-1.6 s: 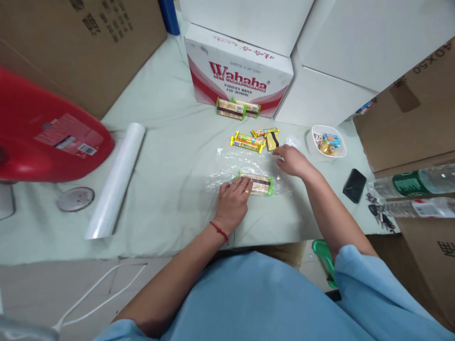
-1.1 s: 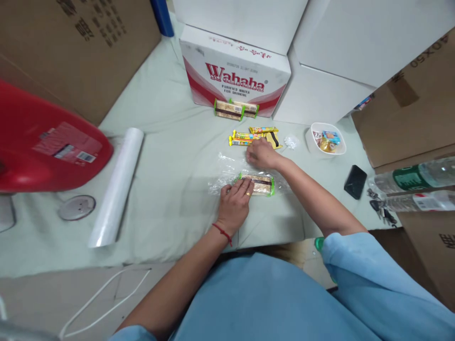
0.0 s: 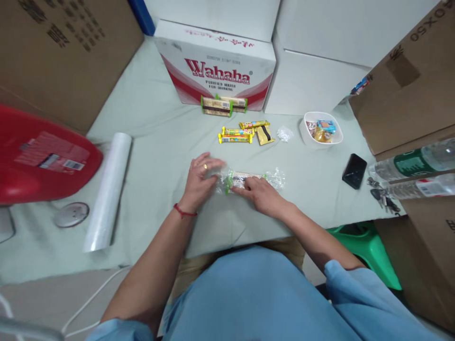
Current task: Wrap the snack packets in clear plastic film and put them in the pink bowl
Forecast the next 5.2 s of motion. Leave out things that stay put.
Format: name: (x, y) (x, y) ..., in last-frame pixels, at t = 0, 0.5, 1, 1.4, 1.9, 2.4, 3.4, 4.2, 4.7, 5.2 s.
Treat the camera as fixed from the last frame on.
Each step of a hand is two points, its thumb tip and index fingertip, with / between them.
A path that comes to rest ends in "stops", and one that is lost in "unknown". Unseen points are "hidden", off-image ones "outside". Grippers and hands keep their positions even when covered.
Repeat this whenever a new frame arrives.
green-ended beige snack packet: (246, 181) (246, 182) (249, 180) (249, 182) (250, 182) (250, 183) (241, 178) (243, 184) (330, 125) hidden
sheet of clear plastic film: (247, 180) (244, 181) (254, 181) (256, 182) (256, 183) (255, 185) (242, 177) (246, 186) (331, 125) hidden
left hand: (216, 175)/(218, 167) (211, 175)/(207, 175) (238, 181)/(239, 182) (244, 199)/(251, 182) (245, 198)/(250, 182) (247, 197)/(252, 182) (227, 199)/(235, 190) (245, 189)/(239, 181) (215, 215)/(217, 208) (216, 218)/(224, 213)
right hand: (244, 194)/(230, 190) (248, 195)/(233, 193) (248, 198)/(236, 197) (287, 191)/(278, 185) (276, 181)/(277, 184) (275, 184)/(276, 186) (245, 194)/(236, 182) (254, 188)/(249, 177) (346, 111)/(341, 116) unknown

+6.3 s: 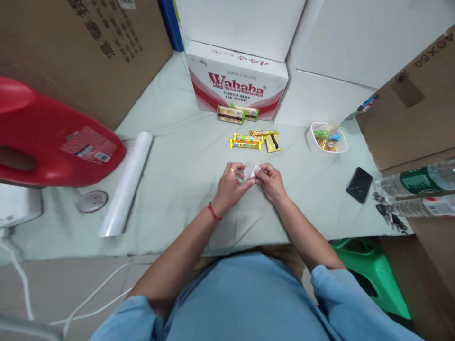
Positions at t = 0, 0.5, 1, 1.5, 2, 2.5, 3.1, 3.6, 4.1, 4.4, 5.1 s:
sheet of clear plastic film: (251, 172) (250, 173) (246, 163) (247, 189) (249, 181) (246, 177) (245, 179) (247, 185) (246, 188) (249, 184) (260, 187)
left hand: (250, 180)/(245, 173) (246, 176)/(245, 178) (227, 162)/(224, 162) (244, 175)/(241, 168) (249, 178)/(247, 180) (229, 167)/(226, 169) (235, 166)/(229, 173) (243, 170)/(239, 183) (241, 170)/(238, 178) (232, 166)/(230, 172) (227, 166)/(226, 174)
right hand: (255, 171)/(259, 171) (258, 169)/(259, 173) (262, 171)/(264, 173) (260, 171)/(257, 176) (255, 175)/(253, 177) (265, 168)/(264, 171) (265, 167)/(266, 168) (251, 180)/(246, 179) (253, 180)/(247, 179) (265, 181)/(260, 179) (293, 183)/(295, 181)

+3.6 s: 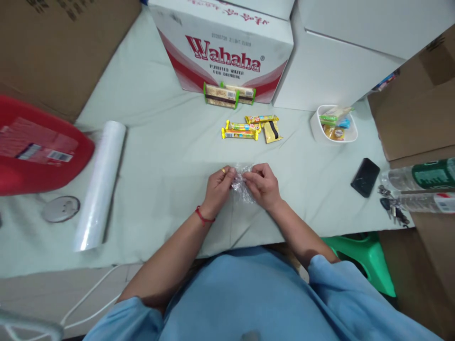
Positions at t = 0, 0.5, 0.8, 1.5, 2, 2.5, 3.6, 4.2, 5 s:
sheet of clear plastic film: (242, 184) (241, 187) (242, 184) (255, 185) (242, 185) (261, 179) (248, 189) (241, 183) (236, 178)
left hand: (237, 168)/(233, 183) (235, 168)/(232, 176) (224, 164)/(222, 170) (218, 162)/(218, 172) (219, 162)/(217, 172) (200, 161)/(195, 164) (220, 176)/(226, 182) (203, 187)/(211, 184) (191, 189)/(191, 190)
right hand: (246, 178)/(241, 176) (249, 179)/(242, 177) (262, 181)/(257, 179) (294, 181)/(296, 177) (266, 199)/(260, 197) (272, 191)/(272, 192) (282, 196)/(274, 197) (262, 157)/(266, 163) (277, 159)/(278, 166)

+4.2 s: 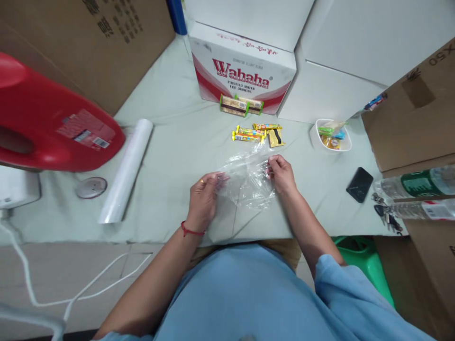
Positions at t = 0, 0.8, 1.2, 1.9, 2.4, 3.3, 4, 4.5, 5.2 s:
sheet of clear plastic film: (247, 177) (242, 173) (244, 172) (253, 178) (256, 181) (258, 186) (255, 183) (249, 187) (248, 191)
left hand: (217, 174)/(221, 175) (205, 176)/(204, 179) (206, 173)/(202, 181) (211, 188)/(207, 193) (232, 190)/(227, 189) (205, 210)/(200, 205) (236, 160)/(238, 162) (222, 193)/(227, 175) (212, 195)/(207, 195)
right hand: (267, 156)/(269, 163) (279, 161)/(280, 167) (282, 163)/(282, 169) (239, 181)/(229, 176) (242, 180)/(231, 176) (233, 186)/(230, 173) (231, 195)/(227, 183) (245, 185)/(236, 170) (299, 224)/(290, 217)

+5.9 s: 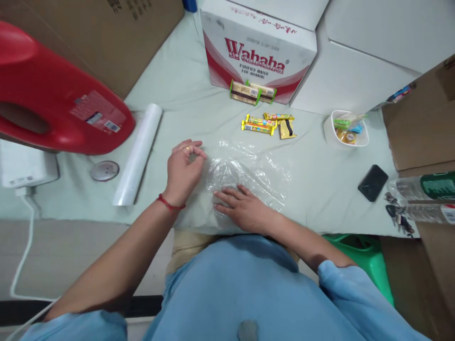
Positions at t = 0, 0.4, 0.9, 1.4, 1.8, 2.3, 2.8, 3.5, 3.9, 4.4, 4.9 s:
pair of green-ended beige snack packets: (252, 93) (252, 93) (252, 93) (252, 93) (246, 92) (259, 94) (258, 128) (253, 178) (257, 181) (258, 180) (261, 180)
left hand: (201, 158)/(208, 157) (240, 170)/(243, 163) (232, 182)/(234, 163) (232, 184)/(235, 165) (231, 185)/(234, 166) (230, 184)/(233, 166) (230, 183)/(231, 160) (232, 183)/(232, 164) (232, 183)/(230, 161) (232, 183)/(229, 161) (211, 196)/(224, 178)
right hand: (229, 214)/(215, 209) (231, 213)/(217, 209) (286, 217)/(275, 208) (272, 111)/(269, 112) (249, 87)/(253, 88) (261, 91)/(266, 90) (260, 134)/(262, 130) (258, 185)/(249, 172) (259, 187)/(250, 174) (258, 189)/(252, 174) (278, 219)/(275, 203)

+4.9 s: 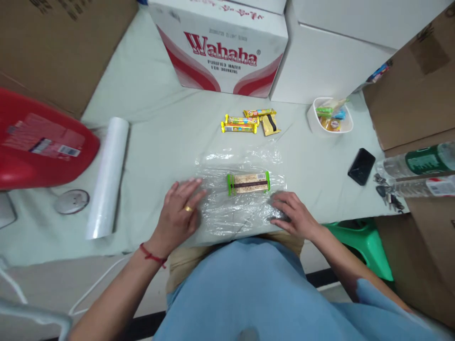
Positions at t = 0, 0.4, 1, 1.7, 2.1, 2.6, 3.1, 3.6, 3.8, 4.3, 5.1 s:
sheet of clear plastic film: (240, 191) (240, 189) (240, 178) (240, 174) (237, 172) (240, 173) (241, 176) (244, 181) (243, 182) (250, 184) (260, 185)
left hand: (198, 209)/(209, 188) (204, 214)/(210, 214) (218, 201)/(223, 202) (189, 171)/(188, 172) (226, 203)/(234, 195) (245, 190)/(253, 182) (245, 192)/(254, 182) (238, 200)/(251, 191) (198, 183)/(207, 179) (225, 183)/(222, 185) (249, 203)/(257, 183)
right hand: (273, 220)/(267, 205) (281, 207)/(278, 209) (275, 173)/(278, 176) (267, 164)/(268, 165) (247, 174)/(245, 177) (244, 150)/(246, 137) (239, 157)/(240, 157) (248, 190)/(238, 188) (247, 192)/(232, 188) (247, 204)/(233, 193) (290, 176)/(289, 170)

